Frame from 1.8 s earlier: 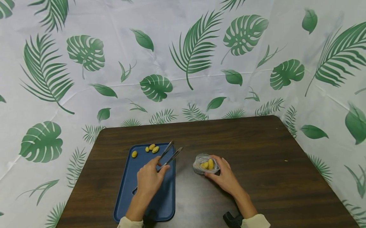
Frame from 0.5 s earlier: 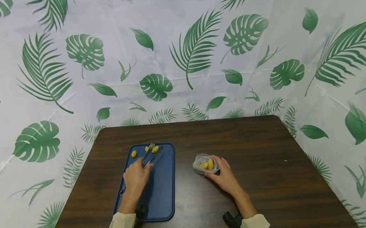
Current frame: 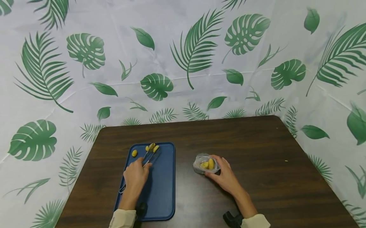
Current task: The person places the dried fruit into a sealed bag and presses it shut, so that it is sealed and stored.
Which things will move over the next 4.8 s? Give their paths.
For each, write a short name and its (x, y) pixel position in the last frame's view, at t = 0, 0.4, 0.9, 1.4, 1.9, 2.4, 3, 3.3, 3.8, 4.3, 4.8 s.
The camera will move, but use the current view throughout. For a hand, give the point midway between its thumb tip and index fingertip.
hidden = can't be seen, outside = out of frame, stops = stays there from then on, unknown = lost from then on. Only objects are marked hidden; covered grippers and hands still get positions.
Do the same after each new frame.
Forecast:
metal tongs: (145, 161) (146, 162) (146, 162) (149, 160) (153, 161) (157, 162) (162, 164) (165, 164) (168, 165) (173, 166) (177, 167)
yellow oval dried fruit: (156, 148) (157, 148) (159, 144) (163, 142) (168, 143) (174, 145) (180, 148) (183, 148) (186, 149) (191, 151) (196, 153)
left hand: (149, 161) (150, 161) (150, 160) (153, 159) (158, 159) (163, 161) (168, 164) (171, 164) (174, 165) (178, 166) (181, 167)

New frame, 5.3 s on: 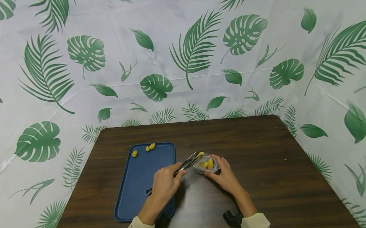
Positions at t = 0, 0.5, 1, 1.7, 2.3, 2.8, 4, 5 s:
metal tongs: (182, 167) (185, 167) (185, 167) (173, 163) (162, 163) (157, 163) (149, 161) (144, 159)
yellow oval dried fruit: (201, 155) (205, 155) (206, 160) stops
left hand: (186, 167) (189, 167) (190, 168) (178, 164) (168, 163) (163, 163) (154, 160) (149, 158)

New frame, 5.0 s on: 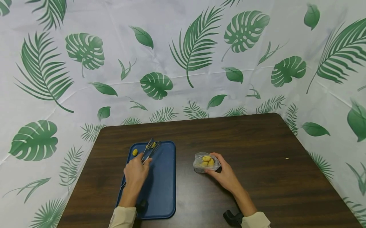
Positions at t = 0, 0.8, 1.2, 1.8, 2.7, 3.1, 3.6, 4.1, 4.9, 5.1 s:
metal tongs: (144, 158) (142, 157) (142, 156) (145, 158) (146, 158) (148, 159) (150, 158) (152, 159) (154, 160) (155, 161)
yellow oval dried fruit: (153, 145) (153, 145) (153, 144) (155, 144) (158, 143) (160, 143) (163, 142) (165, 142) (169, 143) (171, 144)
left hand: (149, 157) (147, 156) (146, 155) (149, 157) (151, 157) (153, 158) (154, 158) (156, 157) (159, 159) (161, 160)

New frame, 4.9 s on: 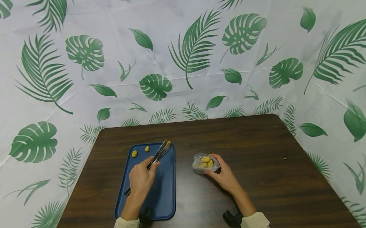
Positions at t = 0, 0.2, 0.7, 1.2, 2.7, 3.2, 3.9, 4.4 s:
metal tongs: (153, 161) (155, 162) (159, 164) (162, 164) (174, 168) (180, 169) (185, 169) (184, 167)
yellow oval dried fruit: (168, 144) (170, 144) (176, 147) (179, 148) (192, 153) (198, 155) (205, 156) (206, 160)
left hand: (159, 159) (160, 161) (165, 163) (169, 164) (179, 168) (185, 169) (191, 170) (189, 168)

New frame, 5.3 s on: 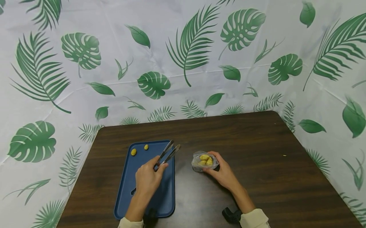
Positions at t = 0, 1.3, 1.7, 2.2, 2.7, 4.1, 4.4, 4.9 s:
metal tongs: (160, 161) (146, 161) (144, 161) (141, 161) (138, 159) (137, 160) (138, 159) (140, 160)
left hand: (166, 162) (152, 161) (150, 162) (146, 158) (143, 158) (140, 159) (142, 158) (145, 158)

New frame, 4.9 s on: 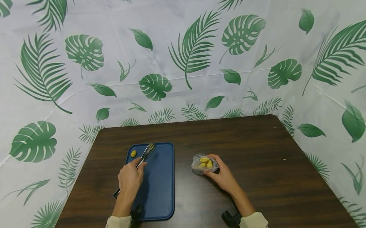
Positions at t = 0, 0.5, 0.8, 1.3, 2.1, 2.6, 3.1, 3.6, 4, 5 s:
metal tongs: (141, 161) (143, 161) (145, 161) (149, 162) (155, 164) (160, 166) (163, 167) (169, 167) (173, 169) (184, 169)
small yellow dried fruit: (152, 146) (153, 146) (156, 145) (161, 145) (168, 147) (174, 150) (179, 151) (184, 152) (190, 154) (202, 155)
left hand: (145, 159) (147, 160) (149, 160) (154, 160) (160, 162) (165, 165) (169, 166) (175, 167) (179, 168) (190, 168)

